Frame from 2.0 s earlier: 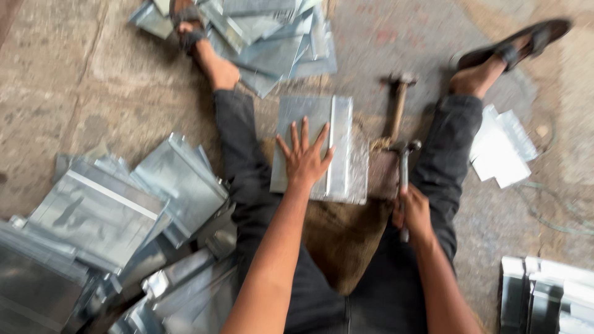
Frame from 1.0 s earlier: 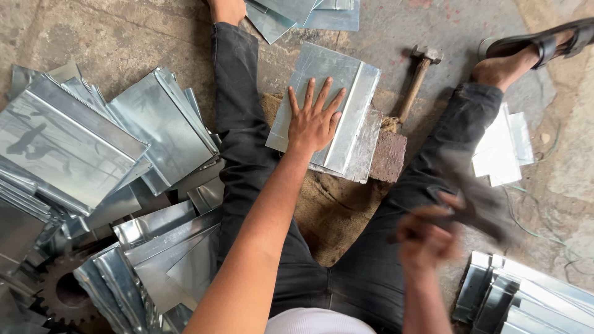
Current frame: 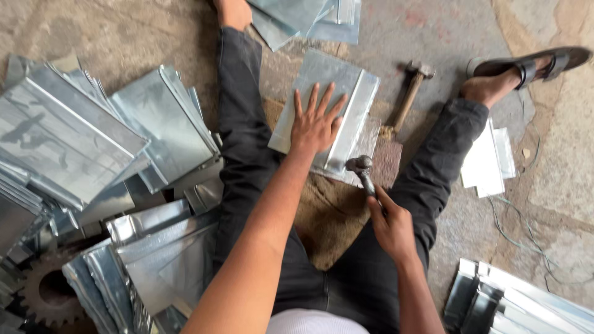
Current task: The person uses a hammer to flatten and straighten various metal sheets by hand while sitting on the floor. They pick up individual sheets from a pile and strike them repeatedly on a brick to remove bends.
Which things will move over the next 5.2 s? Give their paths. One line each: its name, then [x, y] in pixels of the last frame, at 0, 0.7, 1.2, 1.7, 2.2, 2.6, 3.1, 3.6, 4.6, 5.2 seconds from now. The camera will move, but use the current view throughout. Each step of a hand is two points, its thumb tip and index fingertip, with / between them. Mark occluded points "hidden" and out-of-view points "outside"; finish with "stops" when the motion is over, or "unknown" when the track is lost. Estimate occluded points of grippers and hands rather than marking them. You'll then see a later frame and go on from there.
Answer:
galvanized metal sheet with a seam: [324, 113] [320, 120] [321, 128] [320, 126] [318, 137] [316, 148] [314, 153] [315, 152] [319, 149] [328, 121]
ball-peen hammer with a steel handle: [368, 187] [382, 189] [379, 181] [406, 168] [395, 164] [387, 163] [415, 154] [389, 167] [399, 212] [393, 211]
left hand: [341, 115]/[347, 92] [344, 111]/[343, 86] [343, 116]/[346, 92] [341, 121]/[346, 97] [339, 131]/[344, 109] [340, 138]/[341, 116] [339, 143]/[342, 120] [340, 145]/[344, 122] [345, 132]/[350, 110] [333, 139]/[335, 116]
right hand: [372, 200]/[376, 185] [384, 204]/[386, 191] [379, 194]/[381, 178] [402, 183]/[403, 166] [397, 174]/[398, 165] [397, 168]/[396, 160] [409, 161]/[411, 147] [396, 169]/[400, 159] [397, 202]/[409, 189] [380, 229]/[397, 213]

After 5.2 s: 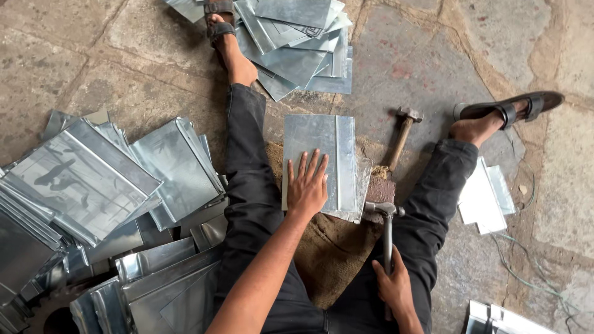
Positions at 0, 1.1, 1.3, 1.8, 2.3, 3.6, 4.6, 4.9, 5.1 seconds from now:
galvanized metal sheet with a seam: [319, 163] [319, 148] [321, 146] [320, 143] [320, 148] [321, 154] [324, 155] [322, 154] [320, 151]
ball-peen hammer with a steel handle: [388, 247] [365, 233] [364, 232] [368, 240] [532, 286] [541, 276] [400, 200] [548, 285] [400, 212]
left hand: [325, 179]/[325, 159] [309, 149]/[275, 148] [321, 149]/[286, 151] [318, 151]/[283, 147] [317, 154]/[287, 151] [314, 159]/[285, 155] stops
right hand: [376, 265]/[392, 248] [361, 247]/[361, 257] [362, 251]/[360, 262] [369, 263]/[365, 278] [459, 276]/[435, 269] [528, 282]/[478, 275] [398, 229]/[397, 248] [519, 283]/[476, 276] [382, 239]/[383, 248]

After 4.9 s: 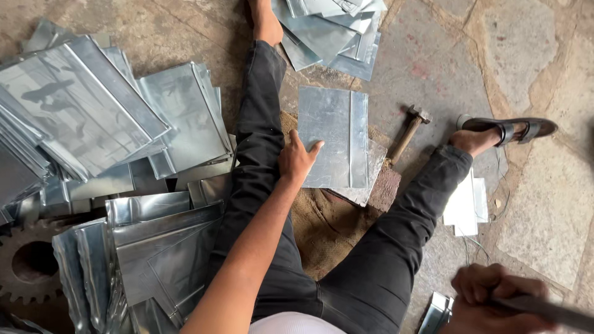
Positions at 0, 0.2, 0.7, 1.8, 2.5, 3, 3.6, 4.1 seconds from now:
ball-peen hammer with a steel handle: [552, 313] [409, 216] [536, 316] [425, 212] [480, 256] [465, 253] [379, 221] [376, 228]
right hand: [526, 306]/[480, 291] [387, 238]/[381, 245] [470, 305]/[446, 265] [424, 267]/[406, 264] [432, 277]/[410, 275] [423, 277]/[404, 268] [378, 248]/[371, 259] [376, 252]/[369, 268]

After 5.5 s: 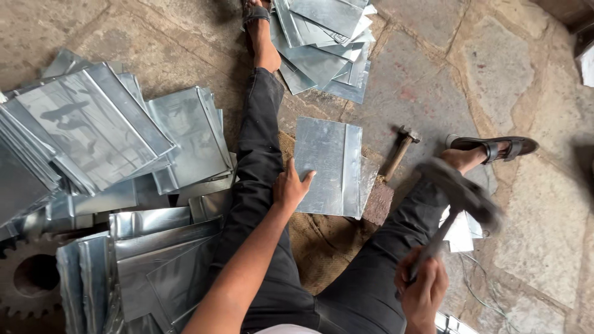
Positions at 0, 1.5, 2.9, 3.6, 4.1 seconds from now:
galvanized metal sheet with a seam: [328, 168] [347, 189] [358, 155] [355, 155] [364, 159]
ball-peen hammer with a steel handle: [444, 225] [398, 256] [395, 250] [348, 232] [392, 234]
left hand: [314, 172]/[290, 158] [362, 211]/[356, 184] [348, 139]/[322, 133] [344, 136]/[324, 135] [355, 137]/[331, 135]
right hand: [429, 262]/[408, 261] [398, 261]/[383, 274] [389, 271]/[379, 277] [345, 249]/[343, 264] [382, 272]/[375, 265]

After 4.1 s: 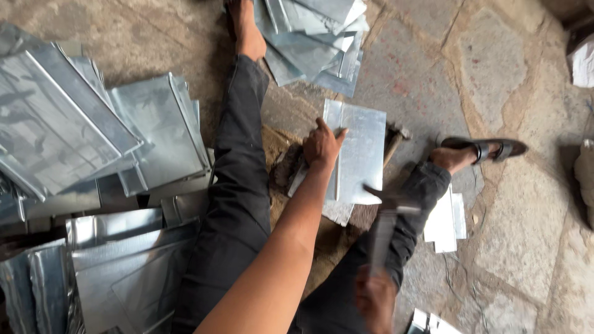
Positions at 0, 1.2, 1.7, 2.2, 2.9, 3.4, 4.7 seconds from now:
ball-peen hammer with a steel handle: [381, 235] [384, 240] [522, 333] [530, 250] [525, 234] [401, 212] [429, 210]
left hand: [344, 129]/[319, 126] [341, 126]/[317, 125] [342, 126]/[318, 127] [337, 125]/[321, 127] [336, 124]/[320, 126] [333, 123]/[318, 124] [330, 123]/[315, 124]
right hand: [370, 275]/[363, 266] [356, 258]/[351, 270] [460, 297]/[437, 286] [483, 293]/[458, 276] [474, 287]/[446, 276] [398, 254]/[387, 265] [420, 258]/[402, 270]

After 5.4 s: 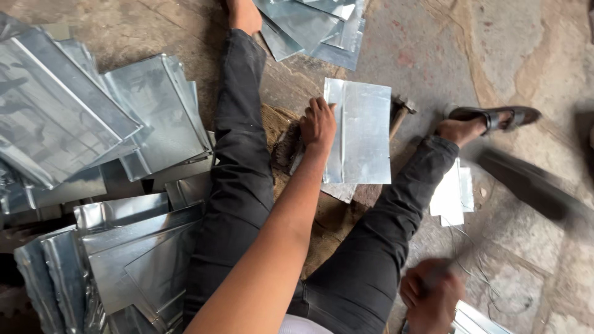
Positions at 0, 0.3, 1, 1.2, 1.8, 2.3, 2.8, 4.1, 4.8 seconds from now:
galvanized metal sheet with a seam: [357, 132] [356, 133] [354, 139] [352, 134] [352, 136] [354, 141] [355, 139] [324, 149] [323, 182]
ball-peen hammer with a steel handle: [497, 221] [369, 210] [369, 217] [414, 232] [437, 224] [405, 212] [388, 239] stops
left hand: [334, 104]/[320, 105] [333, 106]/[319, 109] [332, 105]/[320, 106] [330, 105]/[319, 107] [328, 106]/[316, 109] [328, 107]/[316, 111] [327, 107]/[319, 109] [255, 140]/[289, 126] [291, 136]/[279, 139]
right hand: [449, 261]/[419, 270] [365, 239]/[359, 254] [374, 247]/[363, 265] [405, 267]/[383, 269] [415, 263]/[390, 256] [393, 242]/[375, 250] [381, 256]/[375, 273] [371, 256]/[371, 273] [375, 255]/[373, 271]

